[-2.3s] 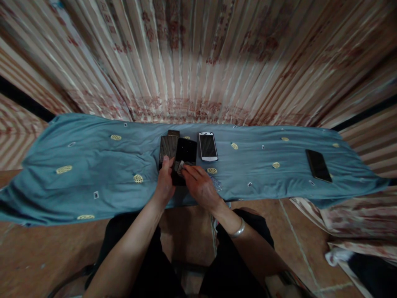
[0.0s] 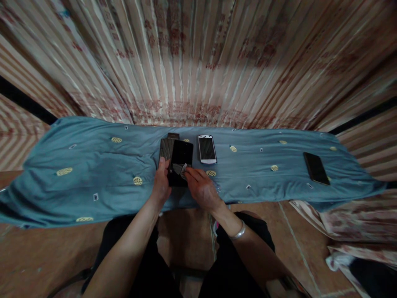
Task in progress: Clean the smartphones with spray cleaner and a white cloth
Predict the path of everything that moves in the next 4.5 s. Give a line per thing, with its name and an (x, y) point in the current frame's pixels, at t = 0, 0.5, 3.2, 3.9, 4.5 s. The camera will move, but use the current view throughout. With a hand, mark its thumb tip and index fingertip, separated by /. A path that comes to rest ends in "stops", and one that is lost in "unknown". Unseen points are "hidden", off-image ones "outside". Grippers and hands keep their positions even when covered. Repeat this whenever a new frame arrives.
small white cloth: (184, 169) (193, 162) (183, 165) (191, 160) (198, 157)
right hand: (188, 179)/(181, 173) (196, 170)/(189, 165) (187, 178)/(178, 169) (196, 170)/(186, 163) (201, 166)/(192, 159)

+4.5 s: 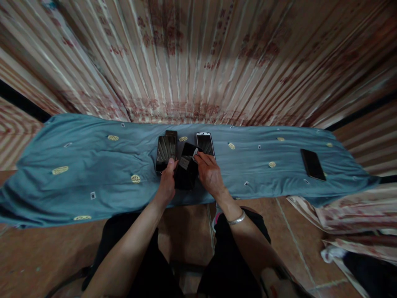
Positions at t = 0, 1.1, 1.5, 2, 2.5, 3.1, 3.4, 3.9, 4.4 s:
black smartphone with dark green back: (187, 166) (177, 159) (179, 159) (175, 159) (182, 164) (189, 168) (191, 163) (184, 163) (188, 170)
small white cloth: (195, 154) (183, 165) (193, 164) (191, 168) (197, 173) (204, 171) (204, 171) (195, 161) (192, 154)
left hand: (175, 155)/(188, 159) (162, 149)/(176, 153) (163, 149)/(176, 150) (162, 149)/(170, 150) (173, 157)/(178, 154) (187, 165)/(184, 157) (198, 177)/(184, 155) (193, 171)/(183, 158) (195, 172)/(193, 165)
right hand: (199, 163)/(190, 156) (188, 176)/(178, 169) (194, 165)/(189, 160) (188, 162)/(189, 159) (191, 156)/(192, 157) (201, 153)/(199, 156) (201, 153)/(198, 155) (195, 156)/(193, 149) (196, 162)/(187, 149)

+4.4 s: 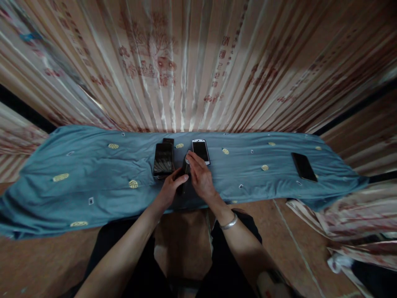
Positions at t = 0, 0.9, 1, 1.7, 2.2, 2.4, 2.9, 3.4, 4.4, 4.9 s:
small white cloth: (187, 159) (195, 156) (195, 156) (194, 159) (191, 157) (186, 159) (189, 157) (186, 157) (193, 156) (194, 161)
left hand: (190, 175)/(189, 169) (185, 177)/(190, 180) (184, 176)/(190, 179) (177, 166)/(188, 169) (179, 168)/(187, 171) (177, 167)/(185, 168) (182, 168)/(188, 171) (182, 168)/(187, 165) (183, 169)/(189, 173) (178, 166)/(188, 170)
right hand: (191, 166)/(183, 154) (196, 159)/(191, 151) (195, 160)/(191, 151) (193, 162)/(190, 154) (193, 164)/(187, 153) (188, 169)/(181, 157) (192, 168)/(185, 153) (191, 170)/(181, 156) (197, 166)/(191, 152) (196, 166)/(190, 156)

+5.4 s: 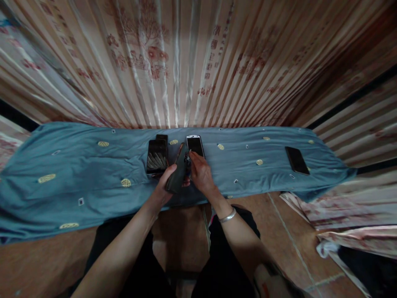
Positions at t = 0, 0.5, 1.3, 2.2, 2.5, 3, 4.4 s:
small white cloth: (190, 155) (184, 158) (187, 157) (181, 165) stops
left hand: (175, 165)/(182, 167) (172, 163)/(180, 164) (173, 163)/(181, 164) (177, 164)/(180, 165) (177, 163)/(179, 163) (175, 163)/(180, 161) (187, 168)/(187, 167)
right hand: (192, 163)/(185, 153) (189, 166)/(180, 156) (188, 163)/(182, 155) (185, 169)/(175, 162) (186, 166)/(177, 158) stops

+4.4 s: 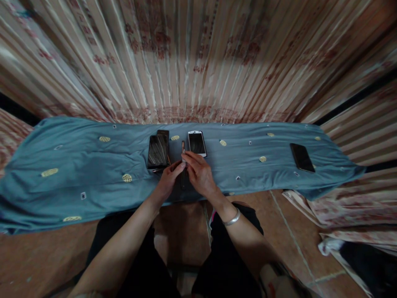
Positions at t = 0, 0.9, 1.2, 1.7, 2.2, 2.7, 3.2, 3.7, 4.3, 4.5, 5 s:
black smartphone with dark green back: (184, 166) (180, 164) (179, 163) (175, 161) (175, 158) (173, 158) (180, 158) (180, 158) (181, 160) (180, 160) (175, 159)
small white cloth: (184, 159) (182, 162) (180, 165) (178, 166) (178, 165) (178, 171) (184, 165) (183, 166) (185, 164) (184, 164) (181, 170)
left hand: (188, 163)/(188, 163) (182, 159)/(183, 163) (181, 159)/(182, 162) (179, 155)/(177, 161) (181, 156)/(177, 158) (179, 155)/(176, 161) (185, 158)/(181, 157) (185, 159)/(181, 158) (183, 160)/(181, 158) (182, 160)/(179, 156) (176, 157)/(175, 154)
right hand: (188, 164)/(177, 154) (185, 167)/(175, 156) (184, 167)/(173, 158) (181, 167)/(170, 159) (178, 167)/(173, 160) (178, 173)/(173, 168) (182, 167)/(179, 162) (184, 167)/(178, 161) (185, 166)/(178, 159) (184, 166)/(177, 159) (182, 171)/(174, 168)

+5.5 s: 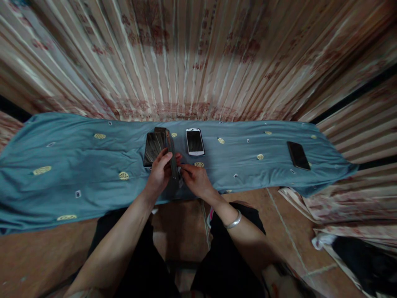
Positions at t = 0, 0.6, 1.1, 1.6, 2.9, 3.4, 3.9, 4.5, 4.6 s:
black smartphone with dark green back: (172, 155) (177, 155) (173, 149) (170, 150) (180, 161) (185, 166) (184, 169) stops
small white cloth: (180, 170) (184, 167) (181, 171) (178, 171) (191, 169) (195, 172) (200, 172) stops
left hand: (173, 153)/(171, 150) (179, 154)/(174, 149) (175, 150)/(169, 147) (169, 147)/(172, 151) (186, 161)/(176, 151) (190, 168)/(178, 152) unknown
right hand: (180, 171)/(173, 167) (183, 168)/(176, 162) (179, 172)/(175, 163) (175, 176)/(170, 165) (187, 153)/(185, 156) (191, 153)/(189, 159) (194, 150)/(192, 155) (196, 150)/(192, 149) (196, 150)/(193, 149)

